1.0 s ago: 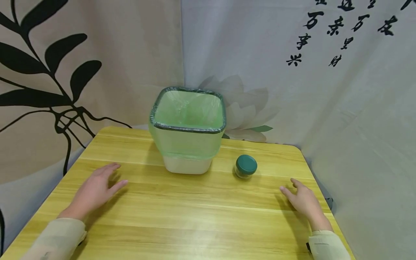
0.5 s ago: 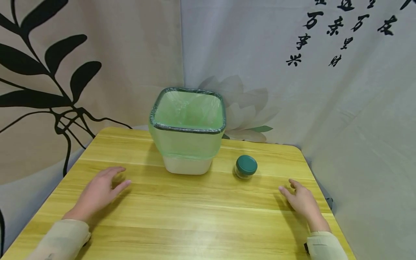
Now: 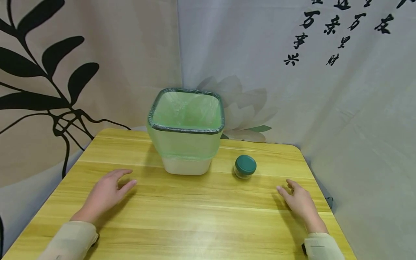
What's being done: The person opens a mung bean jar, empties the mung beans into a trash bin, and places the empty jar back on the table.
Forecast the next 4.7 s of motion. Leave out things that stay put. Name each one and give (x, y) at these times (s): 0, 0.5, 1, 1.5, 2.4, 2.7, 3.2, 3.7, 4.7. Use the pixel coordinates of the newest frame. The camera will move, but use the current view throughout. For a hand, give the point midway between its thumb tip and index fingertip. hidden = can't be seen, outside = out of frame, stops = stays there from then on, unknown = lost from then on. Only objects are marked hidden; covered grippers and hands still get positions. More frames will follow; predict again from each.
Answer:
left hand: (131, 175) (135, 175) (142, 176) (146, 178) (156, 182) (162, 188) (172, 194) (177, 197) (181, 200)
right hand: (278, 183) (276, 182) (274, 181) (272, 180) (267, 179) (263, 178) (256, 174) (252, 173) (247, 171)

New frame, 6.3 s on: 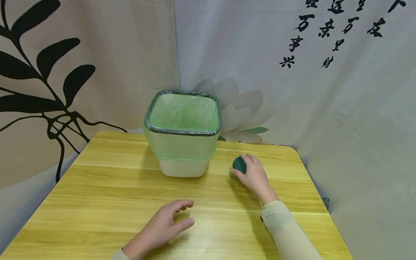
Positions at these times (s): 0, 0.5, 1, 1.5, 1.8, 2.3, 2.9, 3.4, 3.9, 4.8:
clear jar of mung beans: (239, 173) (238, 173) (237, 173) (237, 172) (237, 172) (237, 172) (237, 172) (234, 172) (228, 175) (214, 179)
dark green jar lid: (242, 165) (242, 165) (241, 166) (241, 165) (241, 165) (242, 166) (242, 166) (240, 168) (236, 171) (225, 175)
left hand: (190, 211) (193, 213) (194, 214) (193, 214) (193, 214) (194, 215) (194, 215) (194, 213) (192, 206) (188, 199)
right hand: (232, 161) (231, 162) (231, 162) (231, 162) (231, 163) (232, 163) (231, 162) (229, 163) (224, 166) (213, 170)

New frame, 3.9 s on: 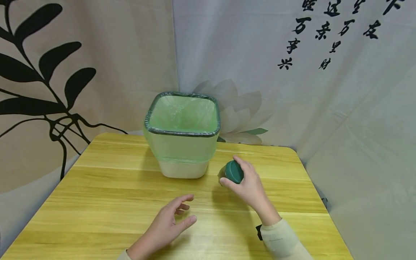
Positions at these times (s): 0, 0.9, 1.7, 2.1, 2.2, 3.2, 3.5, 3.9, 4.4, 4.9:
clear jar of mung beans: (227, 176) (214, 180) (202, 184) (198, 185) (197, 185) (195, 190) (195, 190) (194, 190) (196, 193) (197, 193)
dark green jar lid: (235, 172) (224, 176) (214, 179) (211, 180) (210, 180) (206, 184) stops
left hand: (192, 206) (187, 200) (191, 194) (195, 191) (195, 190) (198, 187) stops
right hand: (223, 167) (212, 171) (202, 174) (199, 175) (199, 175) (194, 178) (194, 179) (194, 180) (200, 175) (196, 175)

